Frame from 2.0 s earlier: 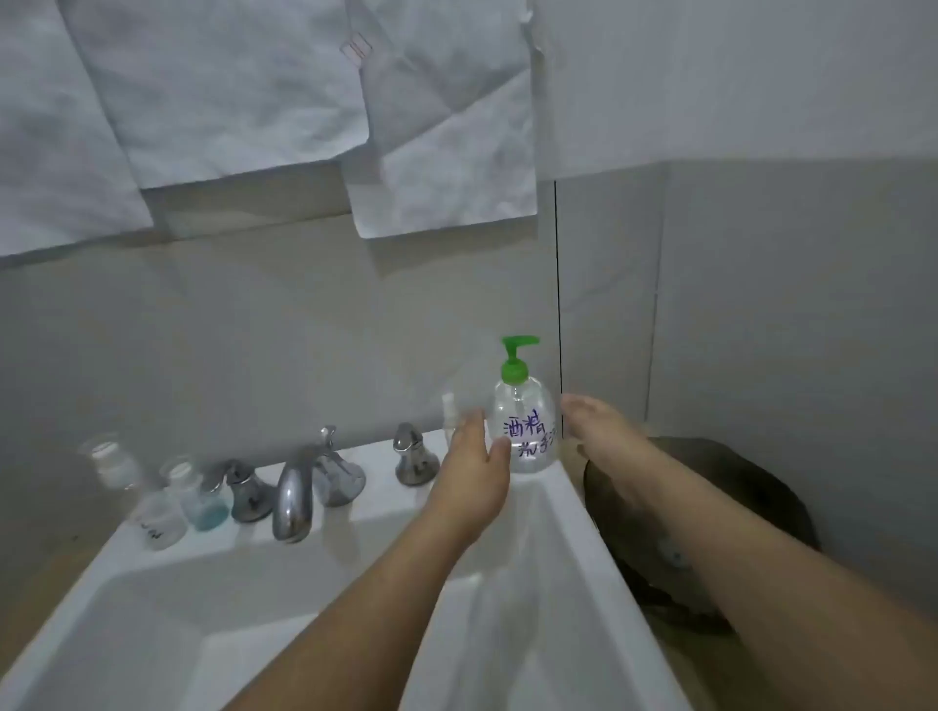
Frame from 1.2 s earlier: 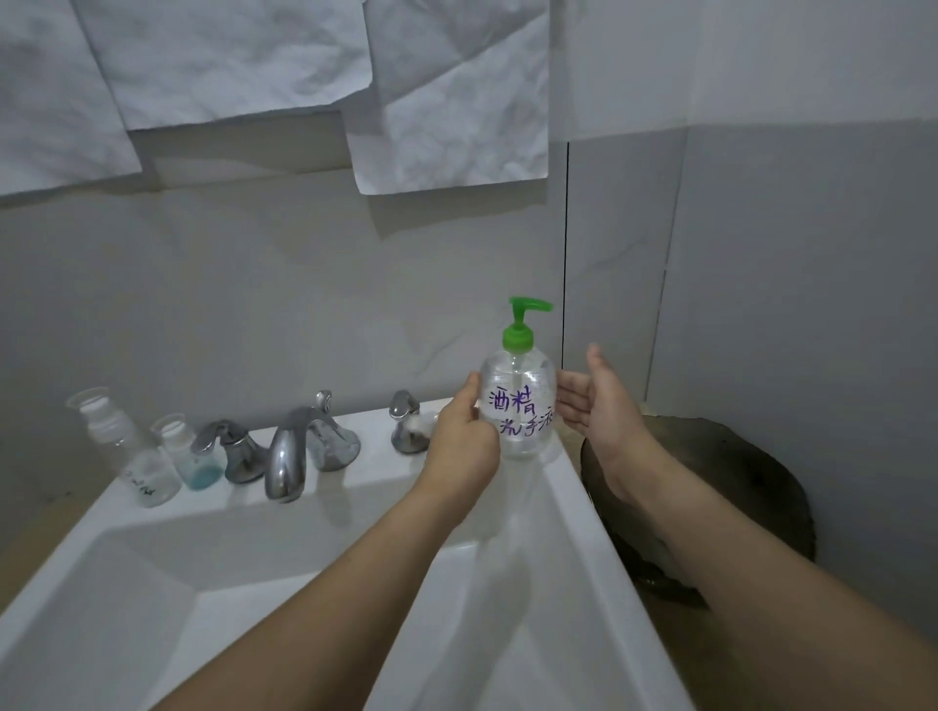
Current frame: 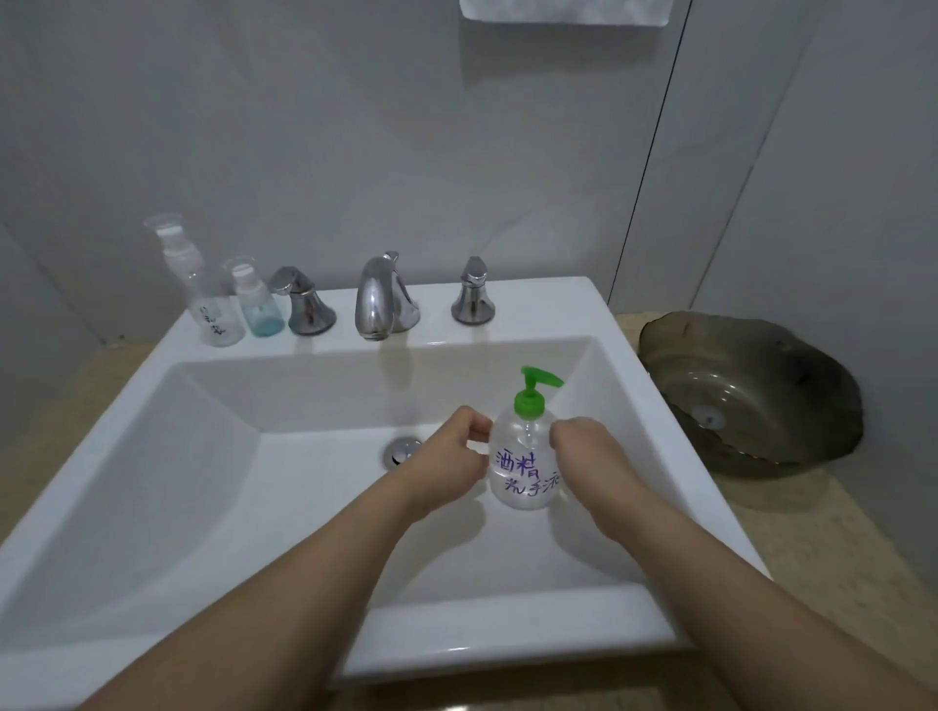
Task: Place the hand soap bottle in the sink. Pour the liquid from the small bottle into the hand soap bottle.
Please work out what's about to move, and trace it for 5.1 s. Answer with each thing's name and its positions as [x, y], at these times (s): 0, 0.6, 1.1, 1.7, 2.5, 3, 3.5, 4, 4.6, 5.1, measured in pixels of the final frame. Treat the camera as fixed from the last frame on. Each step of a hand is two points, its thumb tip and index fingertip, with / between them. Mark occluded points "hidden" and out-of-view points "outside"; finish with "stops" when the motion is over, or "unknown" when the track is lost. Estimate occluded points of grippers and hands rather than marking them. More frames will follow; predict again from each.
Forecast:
small clear bottle: hidden [484, 432] [450, 473] [451, 495] [455, 490] [586, 411] [665, 348] [671, 345] [603, 392] [585, 400]
small white spray cap: hidden hidden [412, 471] [417, 488] [412, 482] [446, 410] [586, 256] [545, 294] stops
left hand: [485, 465]/[500, 439] [460, 438]/[468, 422] [428, 473]/[439, 467] [426, 475]/[417, 505] [412, 451]/[399, 507] [445, 415]/[461, 408] [587, 275]/[577, 281] [544, 298]/[546, 314] [499, 360]/[511, 378] [529, 362]/[540, 379]
right hand: [556, 438]/[551, 448] [539, 473]/[550, 489] [457, 502]/[464, 445] [448, 514]/[461, 496] [454, 506]/[465, 479] [550, 412]/[568, 389] [627, 349]/[652, 340] [634, 345]/[652, 339] [597, 415]/[606, 401] [589, 418]/[596, 409]

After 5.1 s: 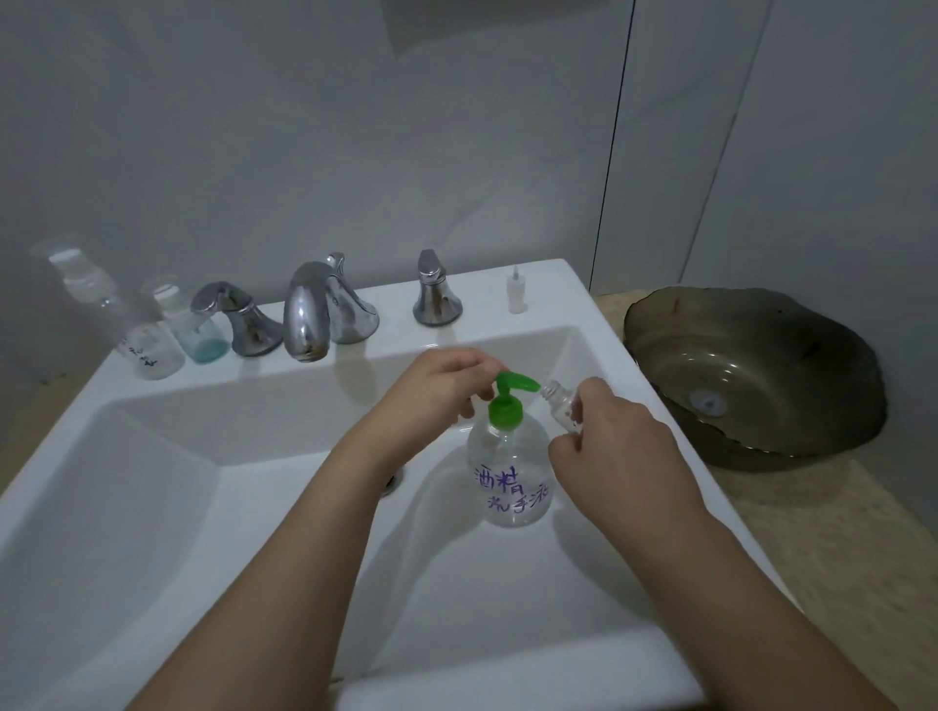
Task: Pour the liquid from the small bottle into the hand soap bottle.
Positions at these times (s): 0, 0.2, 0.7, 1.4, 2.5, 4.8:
clear soap bottle with green pump: [510, 468] [507, 469] [468, 440] stops
small clear bottle: [563, 405] [548, 400] [506, 373] stops
left hand: [495, 366]/[511, 384] [496, 370]/[504, 401] [456, 351]/[457, 381] [467, 347]/[492, 381] [471, 356]/[491, 376] [442, 361]/[463, 381]
right hand: [571, 423]/[578, 413] [549, 414]/[555, 405] [501, 394]/[495, 386] [498, 395]/[496, 386] [515, 391]/[510, 391] [506, 387]/[510, 390]

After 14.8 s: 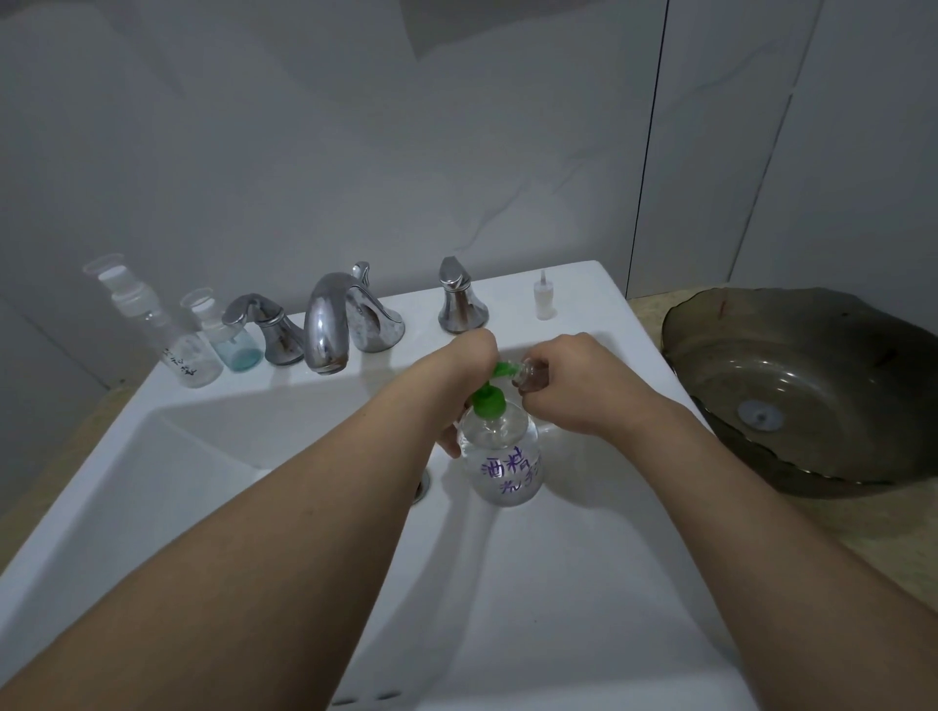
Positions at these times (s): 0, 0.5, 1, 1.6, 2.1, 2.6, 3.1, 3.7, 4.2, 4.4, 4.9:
left hand: [479, 365]/[482, 401] [472, 369]/[475, 383] [480, 383]/[492, 394] [483, 364]/[487, 402] [472, 376]/[489, 401] [487, 367]/[488, 408] [470, 375]/[482, 399] [473, 383]/[486, 403] [486, 370]/[479, 415] [477, 368]/[484, 404] [476, 388]/[488, 403]

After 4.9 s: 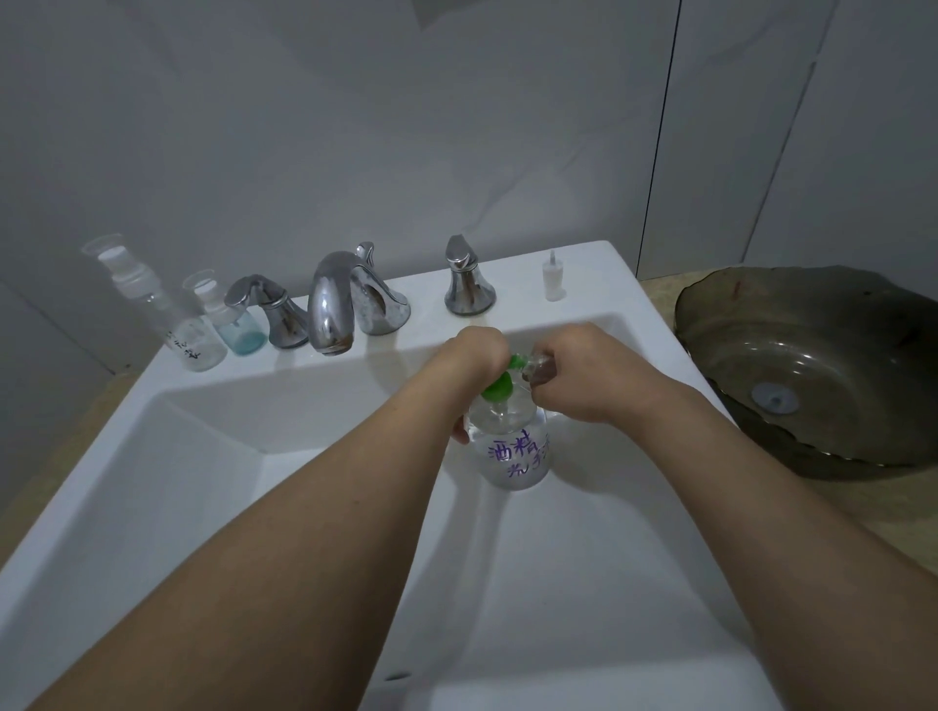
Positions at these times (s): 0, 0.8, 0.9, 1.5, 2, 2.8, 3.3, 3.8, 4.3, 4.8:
left hand: [483, 371]/[496, 386] [491, 348]/[497, 386] [485, 350]/[494, 379] [482, 371]/[495, 376] [490, 346]/[498, 380] [481, 369]/[491, 377] [486, 348]/[491, 388] [481, 361]/[487, 372] [485, 359]/[493, 374] [484, 346]/[496, 373]

